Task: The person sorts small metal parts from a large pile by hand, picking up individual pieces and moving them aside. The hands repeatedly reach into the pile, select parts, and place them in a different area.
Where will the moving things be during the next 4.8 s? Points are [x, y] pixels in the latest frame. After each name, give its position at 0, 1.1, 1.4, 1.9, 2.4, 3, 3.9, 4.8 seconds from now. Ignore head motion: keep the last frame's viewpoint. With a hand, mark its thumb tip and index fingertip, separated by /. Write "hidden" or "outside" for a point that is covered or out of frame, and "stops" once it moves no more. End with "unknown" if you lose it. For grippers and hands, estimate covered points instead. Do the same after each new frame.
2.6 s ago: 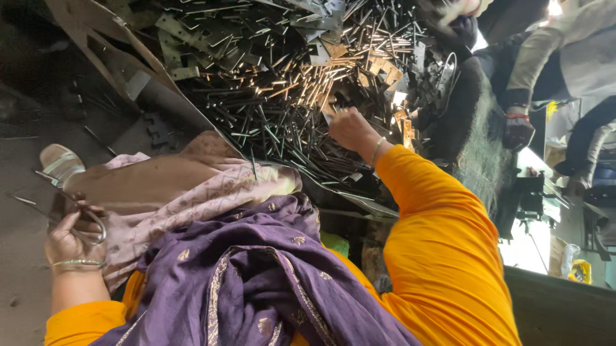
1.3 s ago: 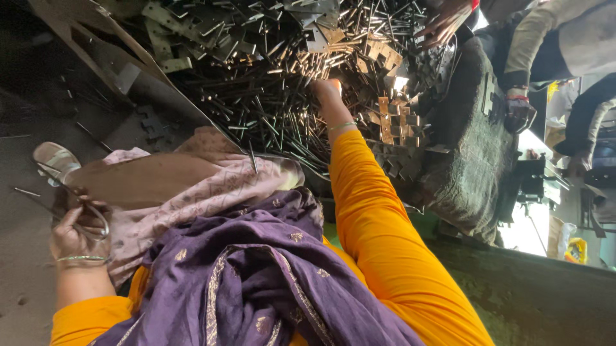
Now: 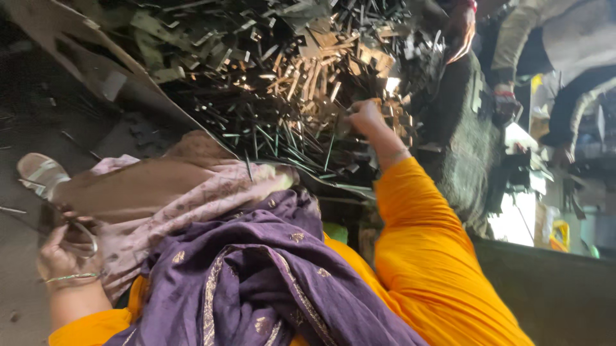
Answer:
long U-shaped metal tongs: [60, 223] [265, 132] [332, 61] outside [303, 38] [294, 107] [329, 32] [326, 117]
left hand: [63, 222]/[67, 209] [258, 153]/[242, 95] [273, 155]/[265, 97] [204, 85]/[167, 45] [208, 81]/[173, 40] [242, 117]/[219, 59] [247, 130]/[231, 75] [262, 139]/[247, 80]
right hand: [346, 116]/[349, 110] [283, 136]/[281, 106] [321, 90]/[311, 93] [284, 3]/outside [307, 74]/[312, 48] [323, 129]/[318, 102] [323, 62]/[334, 56] [331, 155]/[342, 128]

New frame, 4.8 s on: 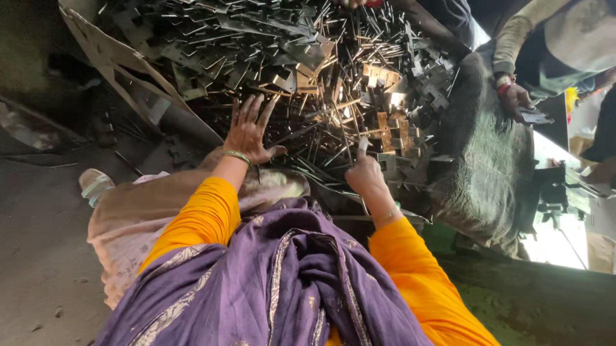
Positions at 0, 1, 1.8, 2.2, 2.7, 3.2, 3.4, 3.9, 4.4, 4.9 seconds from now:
long U-shaped metal tongs: [348, 133] [367, 90] outside [267, 19] [299, 133] [305, 107] [305, 98] [438, 128] [409, 153] [427, 143]
left hand: [284, 153]/[271, 98] [273, 124]/[257, 92] [270, 126]/[250, 89] [272, 123]/[244, 77] [276, 135]/[254, 77] [281, 134]/[257, 78] [282, 130]/[258, 78] [284, 122]/[269, 89] [277, 115]/[258, 81] [269, 111]/[254, 81]
right hand: [353, 170]/[365, 143] [356, 123]/[358, 102] [245, 7]/outside [315, 69]/[303, 42] [341, 170]/[337, 141] [332, 147]/[337, 129] [329, 142]/[335, 119] [407, 163]/[421, 158] [391, 188]/[407, 179] [403, 185]/[429, 169]

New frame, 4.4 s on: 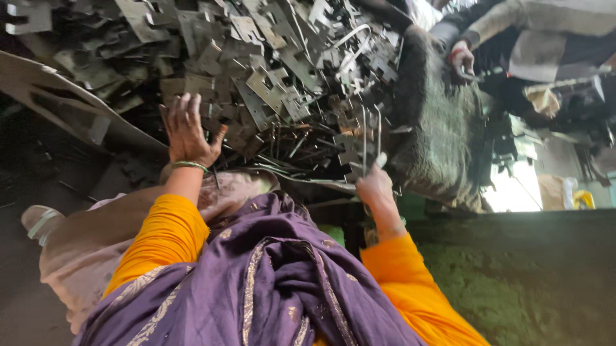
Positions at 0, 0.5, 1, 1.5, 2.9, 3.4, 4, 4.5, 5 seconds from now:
long U-shaped metal tongs: [371, 142] [385, 131] [317, 92] [98, 43] [179, 75] stops
rusty notched hinge plate: [341, 113] [341, 113] [341, 113] [341, 113] [341, 113] [341, 113] [339, 115] [367, 131] [303, 135]
grey notched hinge plate: hidden hidden hidden hidden [241, 81] [225, 79] [281, 152] [251, 136] [258, 150]
left hand: [226, 125]/[196, 92] [217, 122]/[192, 93] [217, 127]/[201, 103] [223, 133]/[213, 112] [244, 91]/[230, 80] [224, 84]/[218, 81] [270, 155]/[269, 150] [254, 147]/[252, 140] [260, 138]/[270, 128]
right hand: [360, 178]/[375, 167] [371, 174]/[394, 154] [319, 132]/[332, 108] [166, 71]/[174, 39] [340, 169]/[336, 162] [326, 160]/[331, 150] [339, 132]/[339, 110] [371, 136]/[386, 122] [299, 151]/[298, 137]

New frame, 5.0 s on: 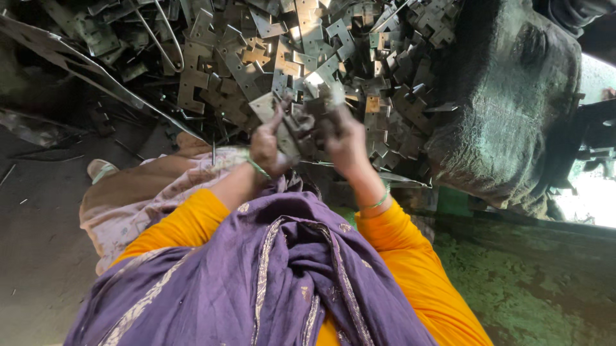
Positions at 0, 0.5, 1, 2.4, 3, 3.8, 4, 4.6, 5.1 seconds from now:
rusty notched hinge plate: [322, 111] [493, 90] [489, 127] hidden hidden hidden hidden hidden hidden
grey notched hinge plate: [275, 125] [493, 90] [489, 127] hidden hidden hidden hidden hidden hidden
shiny notched hinge plate: [285, 67] [285, 76] [252, 53] [266, 103] [433, 113] [499, 128] stops
dark notched hinge plate: hidden hidden [381, 105] [395, 112] [428, 122] [499, 128] stops
silver notched hinge plate: hidden hidden hidden hidden hidden [277, 77] [293, 80] [332, 152] [279, 116]
left hand: [279, 112]/[292, 101] [303, 123]/[310, 104] [258, 55]/[255, 45] [284, 95]/[292, 92] [329, 157]/[342, 146] [259, 69]/[256, 62] [286, 99]/[295, 87] [314, 150]/[322, 145] [280, 104]/[284, 99]
right hand: [321, 128]/[321, 112] [477, 115]/[488, 98] [371, 123]/[387, 96] [394, 132]/[399, 114] [434, 140]/[444, 124] [411, 117]/[417, 90] [409, 120]/[418, 93] [393, 68]/[404, 54] [369, 121]/[393, 92]

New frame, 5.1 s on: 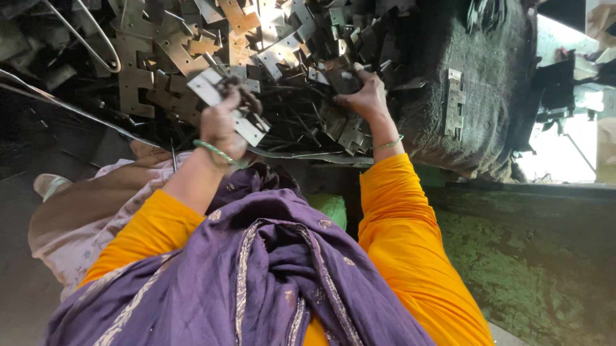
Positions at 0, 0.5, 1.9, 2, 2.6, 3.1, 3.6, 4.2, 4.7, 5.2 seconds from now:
silver notched hinge plate: [227, 106] [236, 121] [476, 80] [497, 98] [481, 114] [481, 114] [481, 114] [481, 114] hidden hidden
steel notched hinge plate: hidden hidden hidden hidden [162, 35] [317, 138] [254, 95] [351, 110] [476, 90] [457, 104]
brownish notched hinge plate: hidden hidden hidden hidden [346, 119] [400, 108] [372, 109] [351, 110] [476, 90] [457, 104]
silver notched hinge plate: hidden hidden hidden hidden hidden hidden hidden hidden [194, 25] [213, 71]
left hand: [237, 89]/[241, 83] [256, 109]/[260, 101] [221, 72]/[179, 29] [214, 71]/[174, 31] [170, 38]/[142, 25] [301, 130]/[308, 123] [280, 91]/[289, 94] [258, 81]/[233, 40] [200, 48]/[155, 15] [199, 45]/[214, 40]
right hand: [337, 99]/[358, 66] [324, 33]/outside [455, 101]/[473, 81] [483, 104]/[504, 86] [355, 132]/[362, 101] [409, 102]/[414, 95] [372, 116]/[373, 101] [359, 124]/[356, 98] [456, 113]/[473, 84] [344, 151]/[336, 116]

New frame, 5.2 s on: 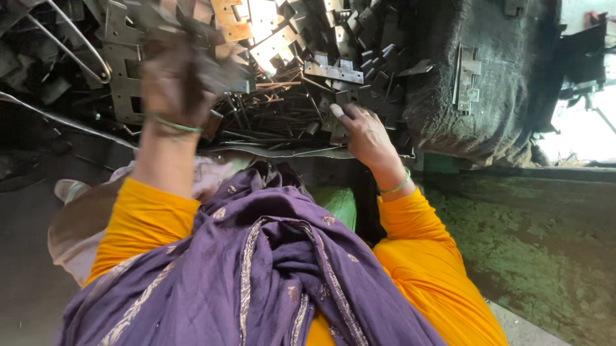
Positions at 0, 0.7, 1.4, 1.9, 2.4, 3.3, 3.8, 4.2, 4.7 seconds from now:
silver notched hinge plate: [197, 67] [298, 122] [295, 126] [216, 90] [290, 96] [450, 93] stops
steel notched hinge plate: [345, 120] [393, 108] [379, 118] [338, 119] [308, 103] [450, 93] stops
silver notched hinge plate: hidden hidden hidden hidden hidden [216, 55] [206, 103] [149, 69] [250, 115]
dark notched hinge plate: hidden hidden hidden hidden hidden hidden [343, 76] [369, 100] [269, 134]
left hand: [183, 42]/[198, 37] [307, 125]/[307, 122] [303, 117]/[310, 108] [225, 68]/[238, 62] [308, 115]/[300, 94] [200, 52]/[215, 45] [216, 101]/[214, 87] [143, 43]/[152, 43] [250, 92]/[274, 99]
right hand: [343, 141]/[333, 106] [395, 112]/[400, 100] [388, 115]/[390, 107] [343, 132]/[343, 102] [321, 131]/[317, 107] [345, 82]/[351, 57] [349, 87]/[357, 55] [376, 83]/[367, 76] [278, 147]/[266, 116]

